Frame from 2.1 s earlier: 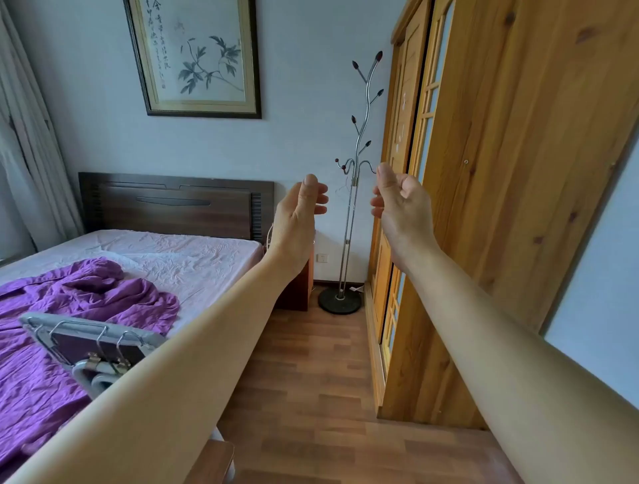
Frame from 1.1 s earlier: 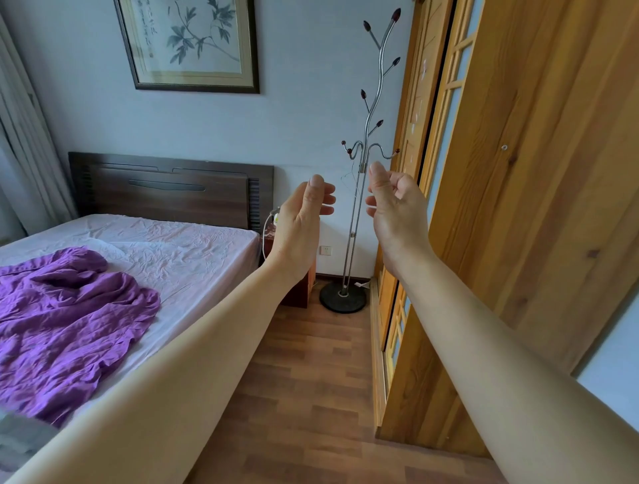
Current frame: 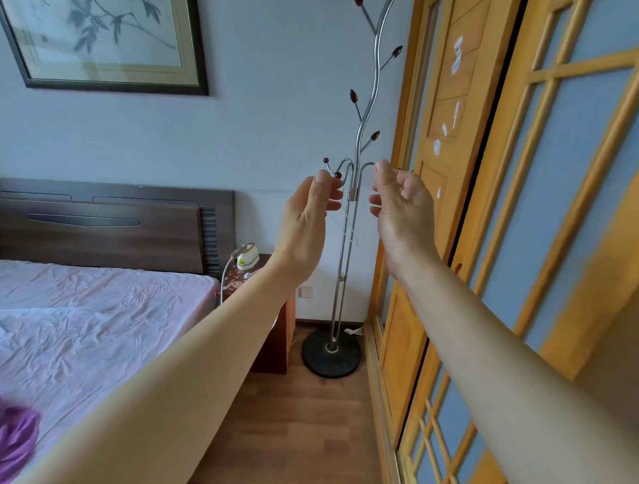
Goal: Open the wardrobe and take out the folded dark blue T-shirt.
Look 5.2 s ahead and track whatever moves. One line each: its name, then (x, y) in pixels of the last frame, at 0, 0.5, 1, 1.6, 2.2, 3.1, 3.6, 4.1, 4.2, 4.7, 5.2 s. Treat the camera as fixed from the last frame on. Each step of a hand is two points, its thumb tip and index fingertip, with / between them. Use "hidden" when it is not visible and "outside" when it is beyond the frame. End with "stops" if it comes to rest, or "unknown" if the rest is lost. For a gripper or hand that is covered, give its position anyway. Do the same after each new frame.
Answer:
wooden sliding wardrobe door with frosted glass: (539, 220) (539, 220) (539, 220) (571, 170) (514, 166) (507, 158) (511, 139) stops
dark blue T-shirt: hidden hidden hidden hidden (598, 148) (598, 148) (611, 145) (588, 172) (574, 175) (575, 187) (521, 156)
left hand: (318, 172)/(344, 183) (374, 144)/(393, 158) (510, 172)/(534, 180) (569, 202)/(611, 188) (518, 184)/(542, 162) (518, 177)/(536, 153) (611, 160)/(618, 171) (620, 164)/(627, 165) (619, 151)/(611, 161) (620, 150)/(625, 144) (532, 135)/(542, 106)
right hand: (379, 159)/(380, 171) (415, 145)/(419, 155) (551, 168)/(607, 166) (600, 174)/outside (533, 169)/(596, 155) (548, 158)/(603, 145) (615, 159)/outside outside outside outside (603, 128)/(578, 123)

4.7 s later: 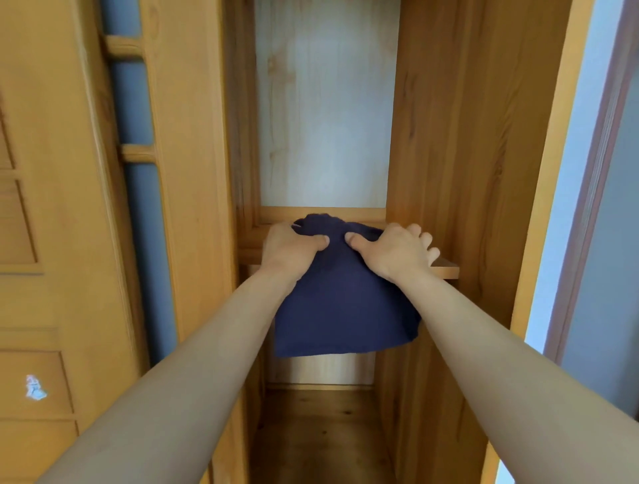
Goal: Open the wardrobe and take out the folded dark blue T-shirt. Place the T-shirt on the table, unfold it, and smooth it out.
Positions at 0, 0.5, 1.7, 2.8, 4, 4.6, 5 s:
wooden sliding wardrobe door with frosted glass: (185, 239) (192, 249) (222, 269) (309, 264) (418, 304) hidden hidden
dark blue T-shirt: (342, 289) (333, 285) (453, 407) (516, 378) outside outside hidden
left hand: (328, 239)/(314, 231) (278, 244)/(273, 204) (406, 288)/(318, 194) (471, 278)/(424, 209) outside outside unknown
right hand: (351, 232)/(384, 233) (355, 227)/(360, 228) (463, 265)/(424, 266) (564, 258)/(531, 231) outside unknown

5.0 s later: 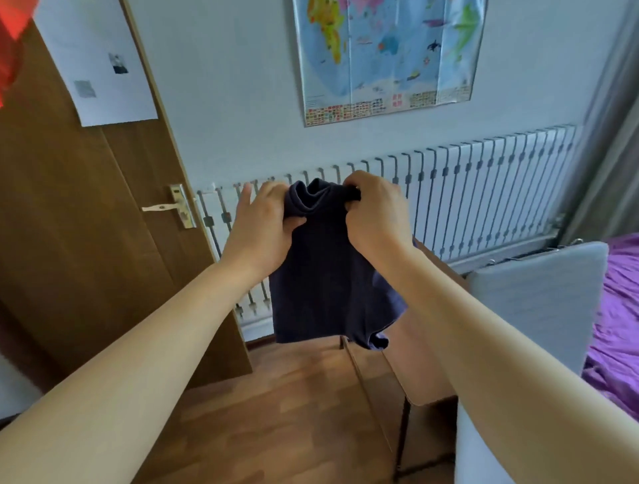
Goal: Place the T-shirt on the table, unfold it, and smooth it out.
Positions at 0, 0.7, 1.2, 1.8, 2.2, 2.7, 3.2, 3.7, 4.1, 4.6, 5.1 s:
dark blue T-shirt: (324, 269) (349, 247) (357, 253) (398, 281) (425, 294) (429, 309) (423, 293) (415, 277) (415, 285) (420, 296) (406, 284)
left hand: (298, 210)/(300, 195) (346, 206)/(346, 203) (364, 219)/(369, 217) (408, 255)/(412, 254) (440, 264)/(447, 262) (440, 293)/(457, 288) (445, 290)/(462, 281) (408, 244)/(421, 236) (429, 275)/(439, 270) (426, 281)/(440, 287) (402, 262)/(399, 265)
right hand: (364, 204)/(344, 187) (386, 215)/(378, 205) (388, 231)/(389, 222) (429, 269)/(430, 262) (466, 282)/(465, 274) (458, 305)/(476, 315) (456, 281)/(456, 282) (439, 258)/(439, 259) (441, 272)/(445, 274) (451, 288)/(464, 288) (442, 293)/(458, 280)

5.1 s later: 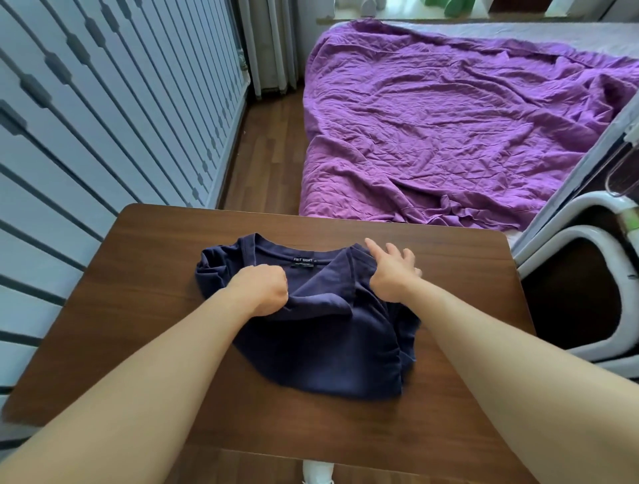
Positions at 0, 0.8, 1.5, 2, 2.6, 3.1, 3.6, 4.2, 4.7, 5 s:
dark blue T-shirt: (324, 319) (333, 317) (389, 300) (391, 326) (362, 380) (366, 356) (390, 351) (398, 346) (405, 364) (404, 351)
left hand: (276, 290)/(275, 299) (314, 293)/(331, 292) (392, 287)/(385, 262) (339, 320)/(354, 301) (279, 389)/(301, 371) (321, 335)/(336, 302) (366, 323)/(364, 275) (340, 315)/(325, 271) (330, 316)/(322, 277) (329, 285)/(319, 259)
right hand: (383, 280)/(367, 235) (371, 275)/(367, 272) (403, 231)/(404, 230) (367, 292)/(384, 292) (370, 361)/(376, 360) (391, 330)/(406, 305) (406, 306)/(428, 276) (429, 296)/(429, 267) (392, 326)/(391, 291) (358, 295)/(359, 260)

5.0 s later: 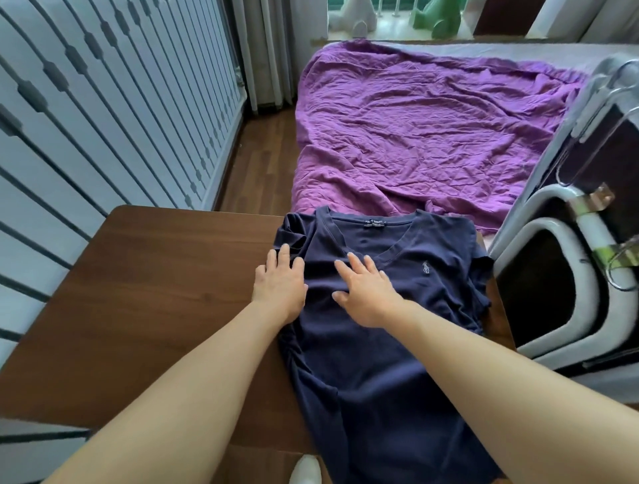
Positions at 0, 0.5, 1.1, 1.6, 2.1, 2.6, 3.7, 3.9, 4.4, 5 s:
dark blue T-shirt: (379, 344) (363, 312) (351, 311) (370, 336) (377, 348) (380, 355) (372, 341) (372, 335) (372, 336) (385, 351)
left hand: (306, 281)/(298, 257) (269, 260)/(282, 251) (258, 276)/(266, 252) (296, 280)/(301, 260) (340, 406)/(325, 403) (333, 428)/(335, 385) (341, 386)/(337, 321) (353, 342)/(333, 300) (356, 348)/(338, 291) (372, 361)/(351, 299)
right hand: (334, 290)/(336, 257) (287, 237)/(298, 237) (278, 232)/(276, 226) (334, 261)/(333, 260) (404, 395)/(398, 369) (457, 405)/(452, 382) (397, 350)/(410, 313) (405, 318)/(418, 304) (398, 313)/(412, 283) (401, 337)/(416, 297)

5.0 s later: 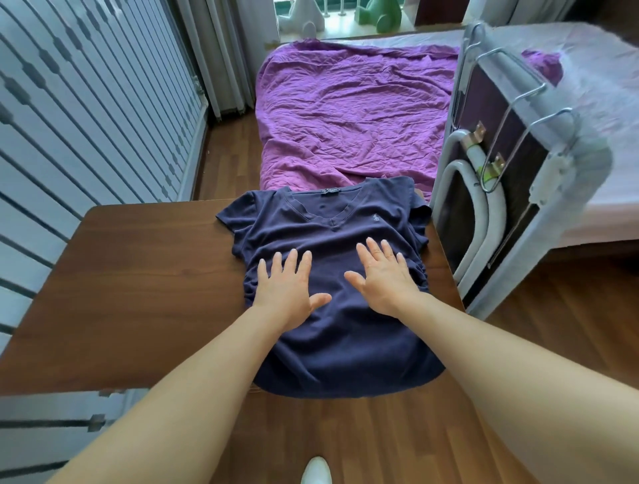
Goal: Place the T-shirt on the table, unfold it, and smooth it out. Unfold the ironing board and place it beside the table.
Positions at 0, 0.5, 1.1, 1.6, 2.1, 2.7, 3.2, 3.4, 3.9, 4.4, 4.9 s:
gray folding ironing board: (504, 185) (504, 185) (477, 226) (454, 218) (452, 217) (442, 225) (435, 222) (435, 222) (443, 217) (457, 211) (476, 219)
left hand: (328, 291)/(307, 247) (374, 277)/(352, 206) (600, 209)/(630, 121) (594, 171)/(579, 120) (584, 198)/(558, 150) (538, 208)/(544, 175) (551, 210)/(558, 177) (550, 211)/(556, 179) (541, 210)/(556, 183) (551, 220)/(556, 193) (539, 251)/(554, 220)
right hand: (349, 270)/(360, 240) (387, 263)/(398, 212) outside/(608, 199) (581, 181)/(562, 192) (569, 201)/(553, 185) (558, 230)/(536, 251) (531, 240)/(514, 255) (528, 241)/(506, 249) (526, 231)/(511, 252) (548, 244)/(533, 248) (576, 252)/(559, 252)

